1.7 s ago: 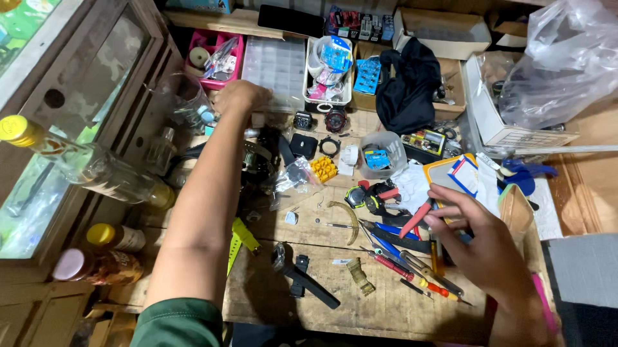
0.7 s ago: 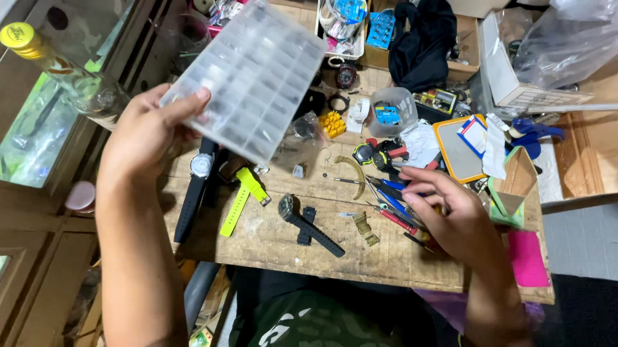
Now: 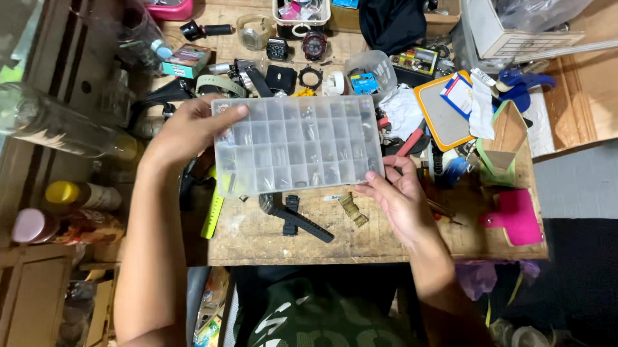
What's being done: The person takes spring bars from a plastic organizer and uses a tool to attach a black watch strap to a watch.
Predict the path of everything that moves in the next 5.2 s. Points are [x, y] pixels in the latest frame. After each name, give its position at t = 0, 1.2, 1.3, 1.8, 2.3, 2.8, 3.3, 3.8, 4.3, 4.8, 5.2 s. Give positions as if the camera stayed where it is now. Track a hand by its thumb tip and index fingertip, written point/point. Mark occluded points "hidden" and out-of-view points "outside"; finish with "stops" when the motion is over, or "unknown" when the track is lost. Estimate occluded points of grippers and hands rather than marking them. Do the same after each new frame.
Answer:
clear plastic compartment organizer: [297, 143] [270, 133] [270, 132] [269, 131] [270, 136] [269, 139] [267, 138] [269, 138] [272, 139] [271, 140] [274, 134]
left hand: [239, 112]/[234, 117] [254, 184]/[246, 170] [255, 186]/[246, 169] [252, 186]/[243, 169] [235, 185]/[247, 174] [250, 198]/[243, 168] [224, 189]/[232, 180] [233, 189]/[230, 188] [232, 192]/[234, 190] [228, 197]/[234, 189] [224, 197]/[217, 206]
right hand: [374, 175]/[385, 160] [331, 164]/[331, 158] [334, 163]/[331, 160] [329, 163]/[328, 163] [334, 167]/[329, 167] [332, 167]/[336, 175] [329, 167]/[339, 179] [332, 170]/[341, 179] stops

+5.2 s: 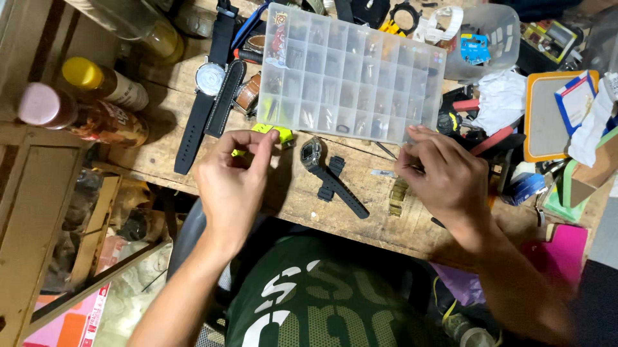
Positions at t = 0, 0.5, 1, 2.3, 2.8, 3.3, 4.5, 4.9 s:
clear plastic compartment organizer: [351, 76] [350, 72] [354, 71] [356, 73] [356, 61] [348, 58] [346, 68] [346, 68]
black watch with one strap half: [326, 174] [326, 174] [326, 174] [326, 174] [326, 174] [326, 174] [327, 170] [306, 169]
left hand: [274, 134]/[263, 142] [288, 125]/[289, 135] [292, 117]/[286, 125] [281, 101]/[254, 83] outside outside [336, 161]/[307, 146] [305, 156]/[301, 142]
right hand: [407, 144]/[410, 153] [406, 143]/[407, 153] [409, 140]/[410, 152] [416, 123]/[424, 108] outside outside [311, 64]/[312, 66] [312, 57]/[317, 62]

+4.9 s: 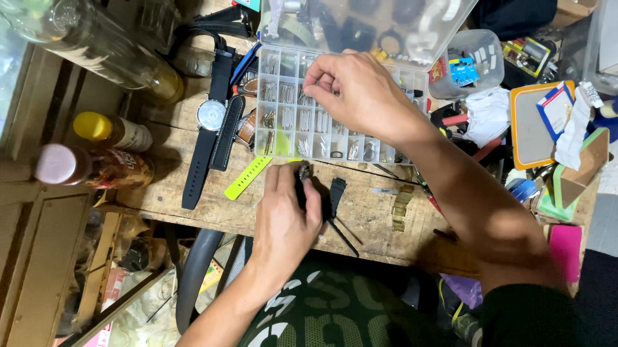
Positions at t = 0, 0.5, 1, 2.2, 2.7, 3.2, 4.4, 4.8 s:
black watch with one strap half: [308, 193] [283, 203] [278, 199] [311, 201] [313, 203] [316, 204] [319, 196] [318, 196]
small metal spring bar: hidden hidden [311, 79] [330, 169] stops
left hand: [307, 182]/[302, 168] [284, 181]/[291, 167] [283, 177]/[294, 156] [319, 195]/[321, 165] [320, 197]/[324, 163] [324, 198]/[327, 165] [330, 188]/[336, 166] [327, 190]/[330, 165]
right hand: [306, 89]/[311, 93] [312, 86]/[310, 88] [321, 84]/[318, 83] [340, 173]/[337, 166] [341, 174]/[338, 167] [342, 175]/[339, 168] [340, 173]/[339, 165] [339, 171]/[340, 166]

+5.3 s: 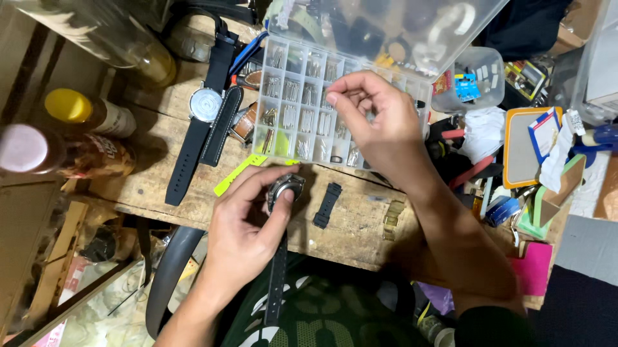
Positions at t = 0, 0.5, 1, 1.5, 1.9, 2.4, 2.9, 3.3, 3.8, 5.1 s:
black watch with one strap half: [283, 202] [274, 193] [276, 188] [275, 191] [280, 196] [303, 212] [306, 217] [305, 212] [308, 211] [268, 194]
small metal spring bar: [326, 95] [310, 89] hidden hidden hidden hidden hidden hidden hidden hidden
small metal spring bar: hidden hidden hidden hidden [315, 125] [325, 186] [326, 190] [321, 186] [323, 183] hidden
left hand: [289, 193]/[296, 172] [277, 185]/[285, 167] [279, 181]/[289, 165] [279, 185]/[287, 168] [284, 189]/[294, 169] [313, 206]/[318, 178] [319, 213]/[322, 180] [317, 208]/[323, 180] [319, 207]/[324, 179] [273, 185]/[276, 162]
right hand: [332, 100]/[329, 97] [314, 89]/[312, 91] [285, 102]/[289, 83] [296, 83]/[294, 89] [325, 119]/[321, 110] [335, 192]/[329, 181] [336, 196]/[331, 186] [328, 191]/[326, 183] [329, 189]/[329, 185] [287, 93]/[288, 82]

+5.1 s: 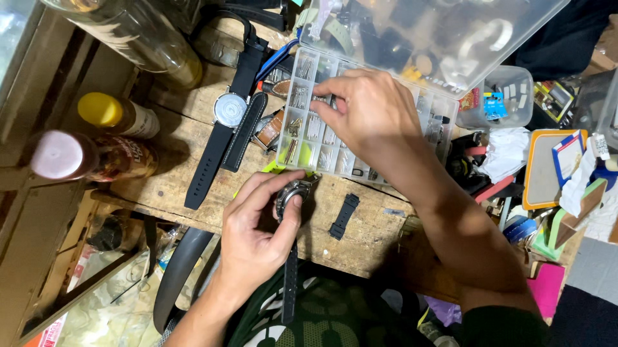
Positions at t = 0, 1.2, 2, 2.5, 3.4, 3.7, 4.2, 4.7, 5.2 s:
black watch with one strap half: [292, 206] [296, 215] [317, 214] [325, 226] [330, 227] [330, 226] [331, 224] [342, 226] [294, 228]
small metal spring bar: hidden [317, 93] [338, 177] [347, 193] [346, 196] [345, 197] [345, 194] [354, 196] [450, 218]
left hand: [297, 197]/[301, 174] [302, 207]/[308, 184] [322, 210]/[331, 183] [335, 222]/[339, 191] [343, 225]/[341, 190] [343, 223]/[343, 188] [342, 220]/[347, 189] [353, 223]/[356, 198] [299, 211]/[300, 200]
right hand: [313, 102]/[314, 90] [322, 90]/[316, 90] [350, 177]/[340, 150] [357, 197]/[351, 187] [355, 203]/[351, 190] [351, 204]/[350, 190] [352, 206]/[350, 186] [359, 198]/[359, 192] [456, 223]/[459, 213]

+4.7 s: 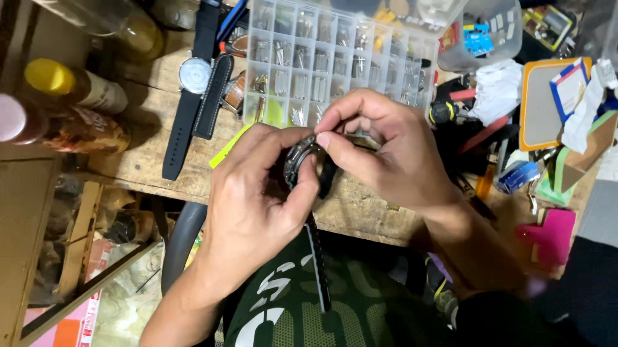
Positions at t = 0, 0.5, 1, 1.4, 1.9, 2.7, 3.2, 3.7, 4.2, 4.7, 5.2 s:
black watch with one strap half: [302, 166] [263, 180] [309, 224] [301, 239] [337, 212] [351, 248] [353, 256] [346, 249] [343, 214] [339, 209] [343, 208]
short black buckle strap half: [329, 172] [329, 172] [329, 172] [334, 170] [357, 209] [372, 246] [370, 252] [368, 240] [372, 214] [363, 201] [367, 204]
small metal spring bar: [316, 136] [434, 160] [428, 219] [393, 216] [389, 217] [398, 250] hidden hidden hidden hidden hidden
left hand: [313, 160]/[315, 135] [266, 161]/[268, 152] [323, 214]/[329, 197] [337, 178]/[334, 157] [367, 212]/[371, 201] [385, 249]/[387, 240] [386, 261]/[387, 251] [380, 247]/[379, 237] [354, 219]/[363, 206] [342, 216]/[350, 205] [344, 218]/[348, 208]
right hand: [321, 137]/[321, 131] [441, 165]/[443, 154] [434, 219]/[438, 214] [400, 222]/[406, 221] [394, 229]/[400, 223] [402, 258]/[408, 256] [392, 255]/[401, 251] [388, 243]/[396, 232] [385, 210]/[389, 205] [370, 205]/[365, 197] [361, 212]/[367, 205]

